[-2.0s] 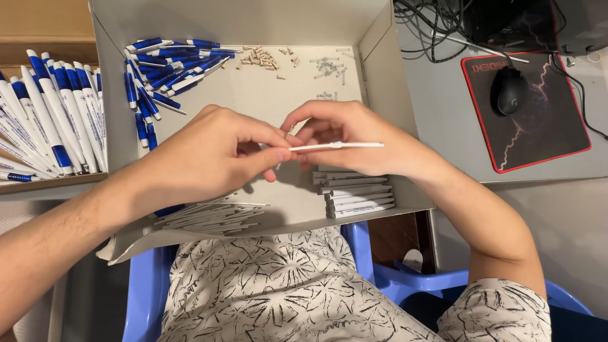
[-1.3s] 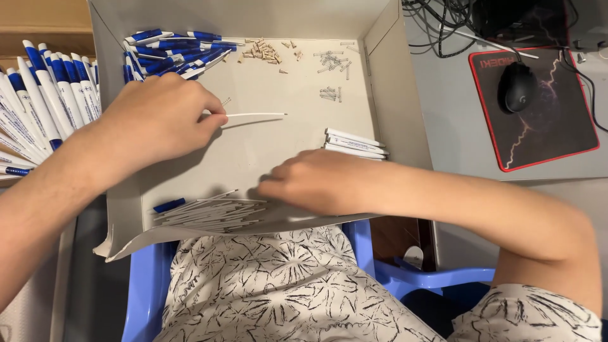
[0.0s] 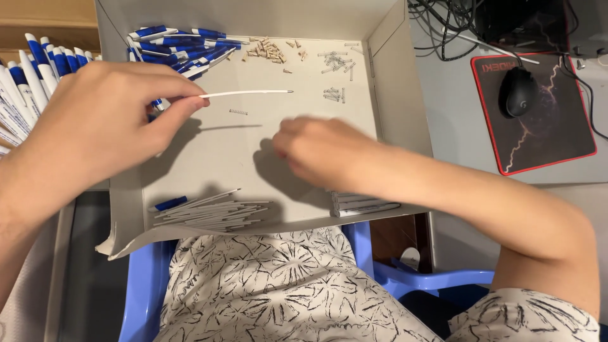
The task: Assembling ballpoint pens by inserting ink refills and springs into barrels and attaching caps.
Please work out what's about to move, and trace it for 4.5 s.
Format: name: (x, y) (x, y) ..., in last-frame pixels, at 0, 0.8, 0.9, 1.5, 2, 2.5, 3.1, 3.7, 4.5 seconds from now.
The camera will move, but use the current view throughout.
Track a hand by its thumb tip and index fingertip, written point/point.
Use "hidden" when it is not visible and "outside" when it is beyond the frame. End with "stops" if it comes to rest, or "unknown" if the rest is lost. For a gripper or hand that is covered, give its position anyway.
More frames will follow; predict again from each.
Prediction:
thin white ink refill: (228, 93) (242, 125) (242, 126) (249, 135) (262, 144) (251, 135) (230, 131) (234, 142) (231, 140)
small metal spring: hidden (319, 125) (319, 124) (312, 130) hidden hidden (274, 123) (277, 138) (275, 137)
white pen barrel: hidden hidden hidden hidden hidden hidden (359, 136) (354, 134) (343, 138)
left hand: (194, 103)/(200, 105) (201, 136)/(207, 137) (204, 138)/(208, 138) (215, 147)/(221, 150) (235, 156)/(248, 156) (224, 154)/(238, 146) (197, 146)/(209, 150) (200, 154)/(211, 157) (195, 151)/(208, 152)
right hand: (296, 152)/(290, 160) (320, 127)/(320, 126) (318, 129)/(318, 126) (311, 133)/(312, 131) (308, 142)/(308, 140) (295, 139)/(291, 135) (342, 118)/(352, 121) (360, 128)/(358, 135) (346, 142)/(341, 134)

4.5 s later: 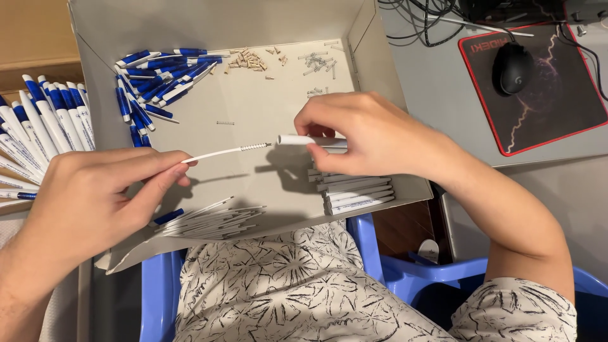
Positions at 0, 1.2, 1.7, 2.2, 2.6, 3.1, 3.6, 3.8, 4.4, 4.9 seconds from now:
white pen barrel: (313, 142) (302, 133) (320, 105) (319, 106) (318, 105) (317, 107) (311, 130) stops
small beige plastic pen insert: hidden hidden hidden hidden hidden hidden (300, 109) (303, 119) stops
left hand: (175, 170)/(189, 170) (257, 147)/(264, 107) (208, 61)/(206, 73) (219, 64)/(207, 67) (207, 62)/(198, 69) (220, 70)/(221, 69) (296, 105)/(303, 105) (301, 117)/(305, 114) (304, 122)/(307, 122) (274, 117)/(289, 94)
right hand: (319, 145)/(313, 138) (306, 138)/(298, 131) (322, 113)/(322, 103) (320, 115)/(323, 106) (321, 114)/(322, 106) (321, 116)/(321, 107) (313, 139)/(310, 125) stops

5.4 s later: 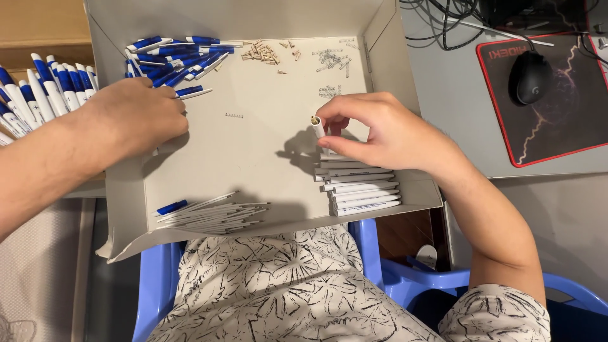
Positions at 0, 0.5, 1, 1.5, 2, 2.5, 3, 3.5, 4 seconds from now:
white pen barrel: (319, 132) (321, 133) (318, 139) (325, 135) (314, 133) (306, 139) (309, 149) (297, 148) (298, 144)
small beige plastic pen insert: (314, 120) (311, 119) (300, 128) hidden hidden hidden hidden hidden hidden
blue and white pen cap with clip: hidden (227, 107) (272, 119) (279, 127) (274, 134) (273, 143) (283, 153) (279, 154) (255, 150)
left hand: (138, 126)/(153, 141) (223, 122)/(226, 108) (259, 126)/(259, 122) (269, 135)/(267, 130) (276, 148)/(277, 146) (280, 152)/(275, 164) (268, 161)/(253, 172) (294, 172)/(295, 140) (259, 161)/(240, 163)
right hand: (322, 142)/(323, 128) (323, 141)/(324, 132) (322, 144)/(313, 134) (322, 139)/(312, 130) (319, 138)/(307, 130) (314, 143)/(307, 134) (316, 149)/(299, 122) (309, 150)/(299, 122) (330, 149)/(324, 141)

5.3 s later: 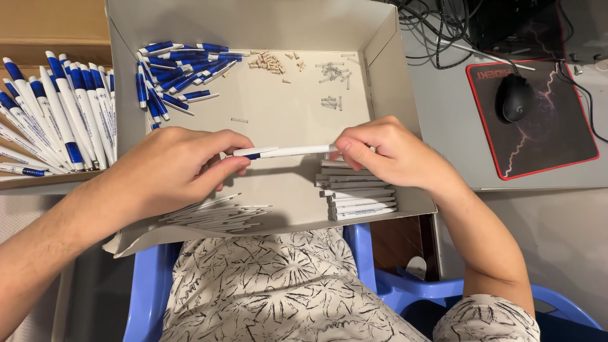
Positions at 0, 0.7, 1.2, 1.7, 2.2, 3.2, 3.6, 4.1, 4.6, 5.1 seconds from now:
right hand: (340, 142)/(355, 168) (334, 154)/(331, 157) (328, 168)/(319, 151) (334, 153)/(332, 164) (331, 162)/(327, 156) (333, 158)/(329, 166) (329, 167)/(331, 159) (330, 165)/(329, 165) (331, 160)/(336, 170) (331, 163)/(329, 161)

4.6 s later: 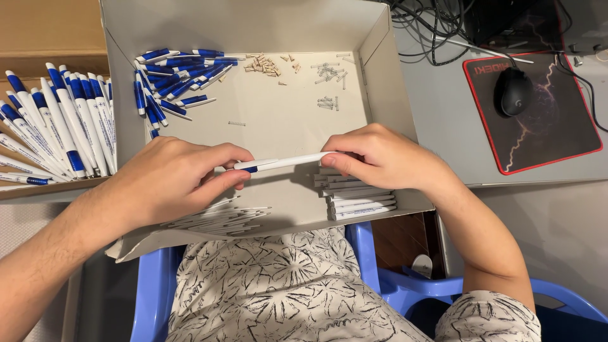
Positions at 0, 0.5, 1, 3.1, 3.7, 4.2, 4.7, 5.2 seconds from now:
thin white ink refill: hidden hidden hidden (204, 206) (204, 206) (204, 206) (228, 199) (239, 190)
right hand: (326, 160)/(332, 170) (326, 164)/(325, 161) (326, 164)/(324, 156) (356, 137)/(348, 140) (355, 139)/(347, 141) (350, 140)/(345, 143) (346, 147)/(344, 149) (354, 149)/(345, 153)

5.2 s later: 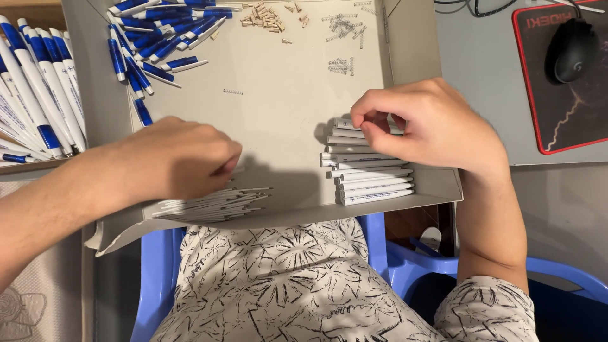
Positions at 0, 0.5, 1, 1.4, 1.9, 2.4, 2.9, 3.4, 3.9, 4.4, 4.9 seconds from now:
small metal spring: (233, 91) (233, 91) (233, 91) (246, 103) (316, 150) (323, 158) (326, 160) (345, 132) (337, 134) (328, 141) (325, 154)
thin white ink refill: (236, 171) (230, 75) (228, 87) (237, 90) (265, 142) (274, 146) (280, 151) (266, 134) (283, 145) (284, 148) (298, 156)
left hand: (221, 166)/(201, 186) (228, 88)/(222, 76) (220, 95)/(213, 83) (228, 95)/(221, 89) (296, 167)/(297, 167) (308, 170)/(303, 174) (311, 173)/(307, 179) (288, 139)/(283, 145) (283, 148)/(281, 159) (288, 151)/(286, 160) (304, 158)/(290, 172)
right hand: (372, 123)/(361, 128) (377, 128)/(366, 133) (367, 122)/(364, 133) (363, 121)/(361, 128) (345, 158)/(338, 141) (336, 153)/(328, 149) (339, 151)/(331, 155) (359, 124)/(353, 126) (358, 123)/(359, 123) (347, 135)/(345, 137) (338, 155)/(332, 149)

